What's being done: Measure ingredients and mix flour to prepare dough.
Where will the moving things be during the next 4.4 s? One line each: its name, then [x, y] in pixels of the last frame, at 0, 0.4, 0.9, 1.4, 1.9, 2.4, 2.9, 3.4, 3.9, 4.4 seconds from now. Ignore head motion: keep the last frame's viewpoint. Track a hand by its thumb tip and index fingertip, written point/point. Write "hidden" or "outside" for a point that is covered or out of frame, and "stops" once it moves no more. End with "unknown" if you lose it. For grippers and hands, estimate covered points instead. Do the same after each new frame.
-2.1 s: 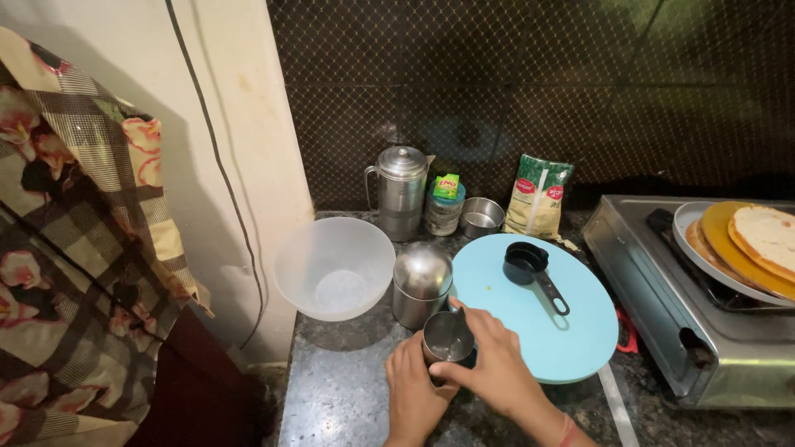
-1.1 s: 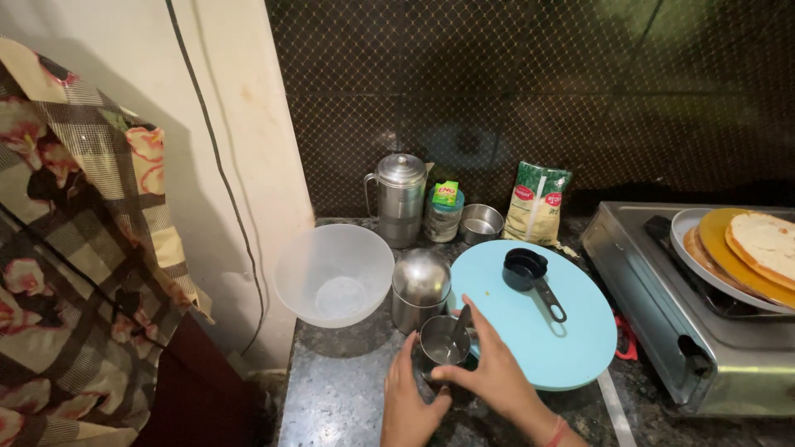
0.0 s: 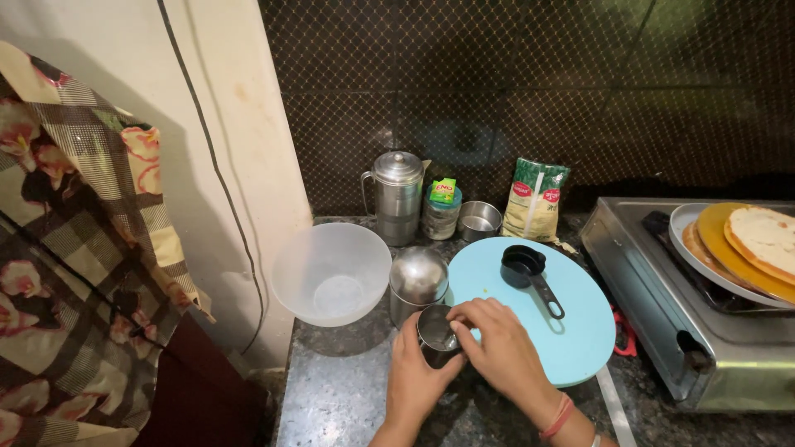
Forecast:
steel canister with domed lid: [417, 283] [417, 283] [419, 270] [459, 203] [594, 185] [617, 183] [600, 198] [592, 204] [583, 215] [577, 219]
left hand: [462, 357]/[423, 309] [417, 316]/[397, 279] [402, 257]/[406, 255] [457, 205]/[434, 191] [571, 151]/[570, 154] [608, 152]/[589, 159] [597, 165]/[592, 182] [590, 176]/[588, 196] [596, 188]/[594, 205] [593, 189]/[584, 201]
right hand: [455, 328]/[456, 319] [452, 272]/[455, 250] [412, 299]/[418, 237] [452, 228]/[466, 169] [575, 193]/[613, 136] [609, 183]/[641, 134] [591, 217]/[610, 160] [583, 223]/[606, 171] [573, 226]/[597, 190] [570, 226]/[597, 192]

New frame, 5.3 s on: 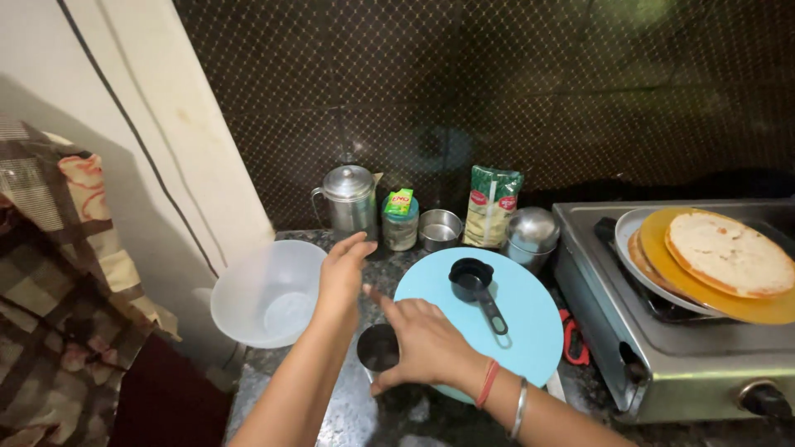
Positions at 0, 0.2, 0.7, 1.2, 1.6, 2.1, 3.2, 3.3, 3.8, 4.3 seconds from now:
small steel tumbler with spoon: [379, 351] [371, 351] [371, 274] [382, 256] [382, 255] [390, 247] stops
black measuring cups: [475, 286] [475, 286] [475, 286] [475, 286] [475, 286] [475, 286] [475, 286] [475, 286] [465, 283] [492, 262]
left hand: [370, 247]/[367, 236] [359, 253]/[358, 242] [343, 239]/[354, 231] [358, 244]/[366, 240] [365, 250]/[370, 244] [380, 258]/[367, 252] [388, 253]/[376, 244] [387, 254]/[375, 246] [402, 271]/[406, 279] [398, 289]/[400, 296]
right hand: [374, 395]/[374, 287] [370, 382]/[369, 315] [364, 294]/[372, 249] [378, 270]/[386, 234] [377, 268]/[387, 228] [395, 234]/[405, 225] [404, 235]/[407, 236] [404, 236]/[403, 229] [448, 304]/[467, 242] [478, 278]/[500, 235]

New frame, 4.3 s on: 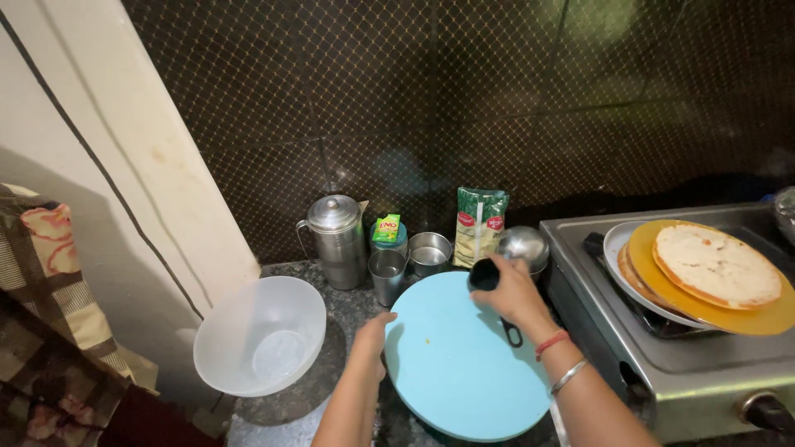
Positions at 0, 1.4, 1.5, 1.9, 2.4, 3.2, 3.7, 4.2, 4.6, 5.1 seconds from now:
black measuring cups: [486, 279] [496, 302] [493, 302] [506, 271] [492, 233] [451, 237] [436, 248] [439, 252] [445, 256] [445, 256]
light blue cake turntable: [472, 355] [442, 374] [438, 374] [427, 374] [444, 365] stops
left hand: [393, 313]/[395, 320] [374, 317]/[366, 319] [378, 322]/[355, 319] [376, 315]/[355, 303] [424, 259]/[416, 250] [437, 247]/[436, 248] [431, 257]/[431, 256] [431, 262]/[432, 260] [436, 280]/[435, 270] [436, 303]/[427, 288]
right hand: [474, 298]/[492, 252] [484, 314]/[496, 281] [480, 316]/[492, 281] [492, 292]/[507, 250] [479, 255]/[496, 208] [456, 238]/[455, 234] [452, 255]/[456, 247] [458, 274]/[459, 260] [469, 274]/[453, 274] [502, 278]/[470, 285]

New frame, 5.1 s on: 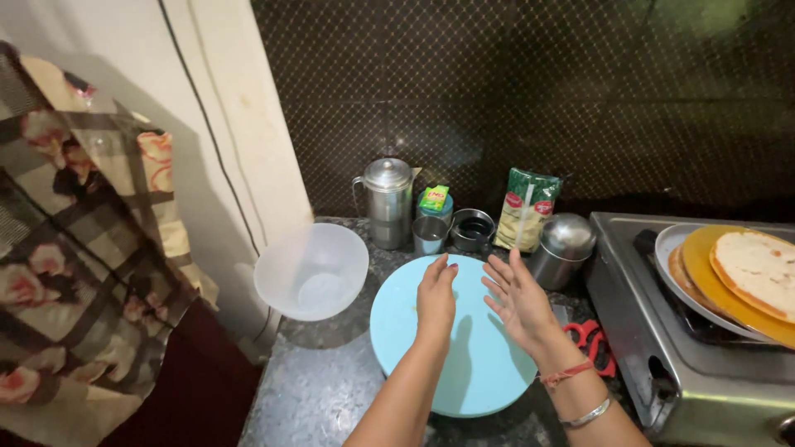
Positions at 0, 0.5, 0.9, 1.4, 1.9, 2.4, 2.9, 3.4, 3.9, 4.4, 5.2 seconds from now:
left hand: [452, 268]/[447, 256] [445, 300]/[413, 276] [444, 299]/[416, 279] [402, 279]/[388, 266] [366, 255]/[371, 238] [158, 274]/[186, 243] outside outside outside outside [216, 296]/[246, 259]
right hand: [520, 254]/[490, 260] [496, 276]/[491, 280] [474, 288]/[474, 278] [467, 263]/[447, 265] [427, 236]/[410, 227] [241, 240]/[231, 226] outside outside outside outside [312, 288]/[295, 257]

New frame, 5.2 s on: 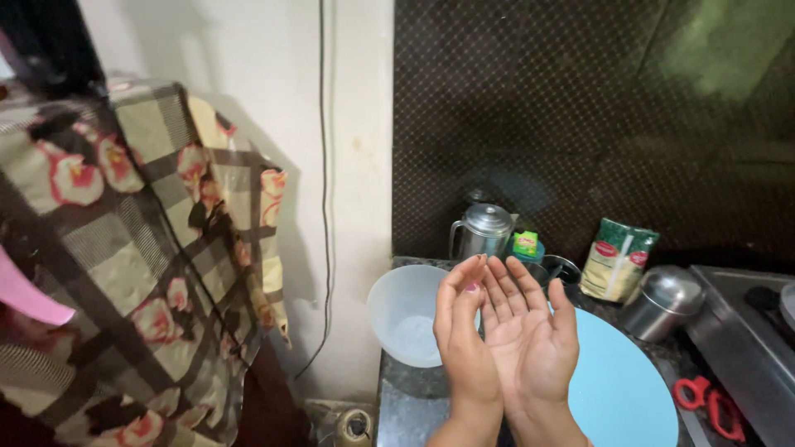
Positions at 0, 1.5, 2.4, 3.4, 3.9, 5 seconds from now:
light blue cake turntable: [596, 385] [590, 371] [579, 374] [609, 371] [603, 369] [603, 369]
left hand: [467, 291]/[480, 262] [593, 321]/[555, 301] [517, 319]/[504, 312] [581, 315]/[552, 300] [628, 301]/[604, 292] [555, 339]/[524, 316]
right hand: [561, 284]/[511, 262] [607, 323]/[613, 299] [614, 338]/[631, 320] [677, 319]/[678, 310] [769, 316]/[750, 310] [625, 357]/[639, 332]

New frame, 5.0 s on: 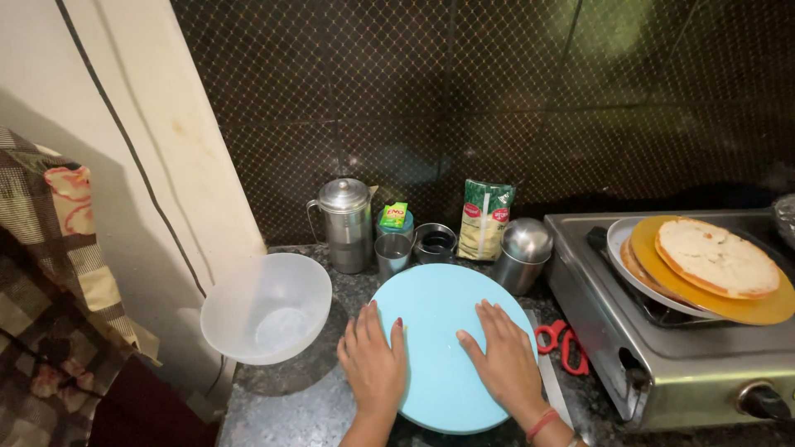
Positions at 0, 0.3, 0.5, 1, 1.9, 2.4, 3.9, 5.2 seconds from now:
steel plate covered with green bowl: [785, 220] [785, 220] [785, 220] [785, 220] [785, 220] [785, 220] outside outside
left hand: [398, 325]/[369, 305] [397, 324]/[369, 305] [398, 325]/[369, 304] [399, 325]/[369, 301] [408, 323]/[375, 304] [510, 276]/[480, 253] outside/[770, 225] [638, 194]/[645, 190]
right hand: [461, 335]/[482, 306] [462, 335]/[483, 306] [462, 336]/[482, 307] [461, 336]/[481, 308] [468, 328]/[481, 305] [536, 279]/[545, 259] outside outside

